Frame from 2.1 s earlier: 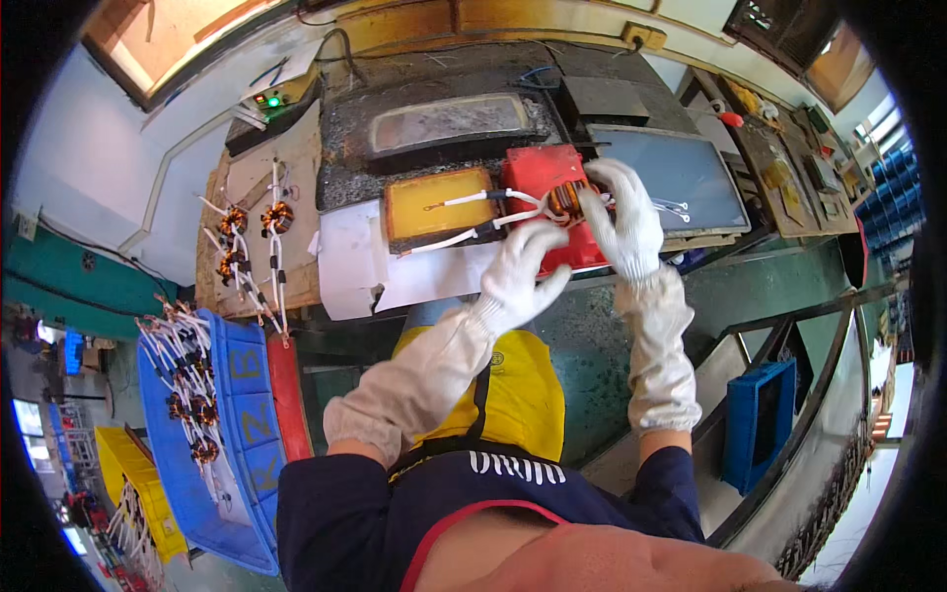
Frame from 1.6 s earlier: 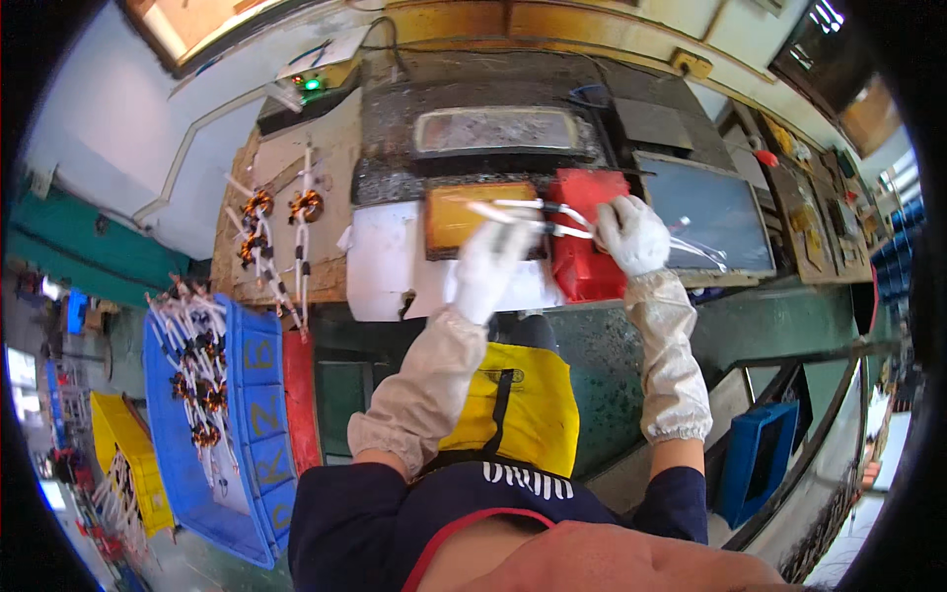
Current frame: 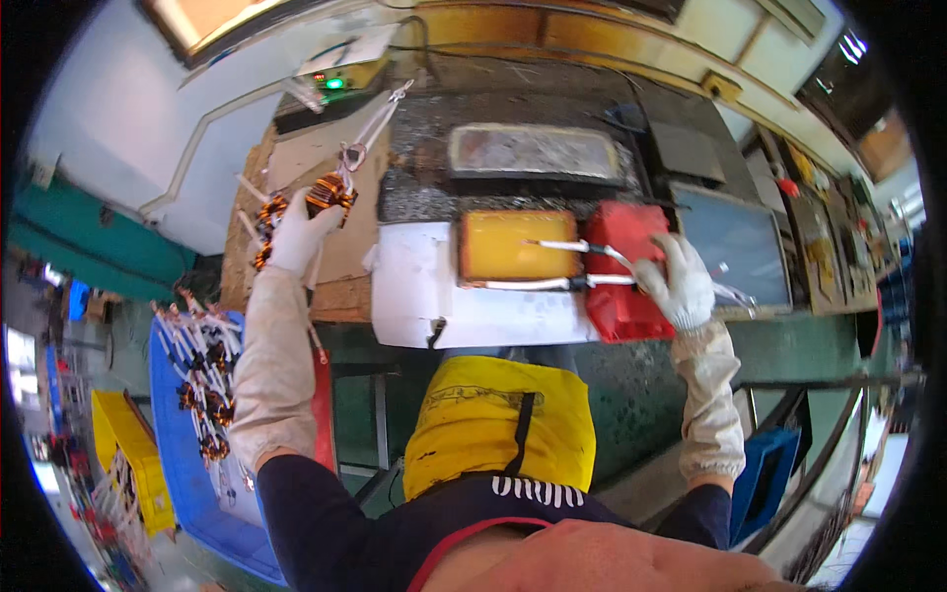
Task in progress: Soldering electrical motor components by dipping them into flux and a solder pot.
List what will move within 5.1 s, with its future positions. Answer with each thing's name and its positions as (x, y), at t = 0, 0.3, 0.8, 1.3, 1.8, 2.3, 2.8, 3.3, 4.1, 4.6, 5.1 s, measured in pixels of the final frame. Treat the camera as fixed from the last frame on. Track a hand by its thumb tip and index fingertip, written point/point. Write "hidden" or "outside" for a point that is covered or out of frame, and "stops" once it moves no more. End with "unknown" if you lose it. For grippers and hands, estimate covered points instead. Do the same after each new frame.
copper wire coil with white leads: (330, 195) (520, 168) (686, 243) (687, 243) (664, 243) stops
left hand: (338, 212)/(329, 193) (503, 194)/(490, 156) (649, 255)/(645, 225) (668, 250)/(652, 210) (658, 321)/(664, 272) (537, 263)/(554, 254) (522, 235)/(538, 228) (516, 240)/(519, 233) (599, 162)/(593, 151) (547, 220)/(558, 212) (555, 253)/(571, 257)
right hand: (642, 273)/(659, 244) (663, 293)/(675, 252) (656, 293)/(677, 256) (651, 286)/(668, 252) (650, 274)/(659, 209) (646, 276)/(653, 218) stops

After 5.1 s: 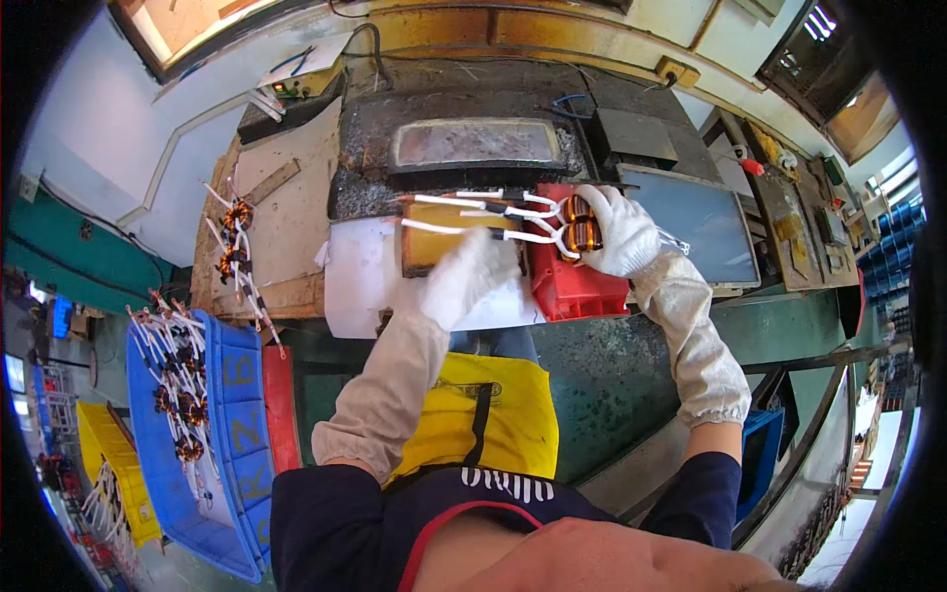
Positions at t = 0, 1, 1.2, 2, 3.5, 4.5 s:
copper wire coil with white leads: (583, 235) (596, 238) (598, 239) (595, 237) (583, 220) (573, 193)
copper wire coil with white leads: (579, 209) (590, 210) (590, 212) (588, 210) (589, 197) (582, 178)
left hand: (482, 233)/(504, 238) (570, 230)/(568, 218) (572, 227)/(569, 215) (568, 225)/(565, 218) (571, 203)/(569, 200) (565, 184)/(568, 175)
right hand: (583, 250)/(585, 192) (601, 251)/(598, 193) (601, 250)/(598, 193) (600, 249)/(597, 191) (582, 228)/(602, 185) (570, 204)/(600, 173)

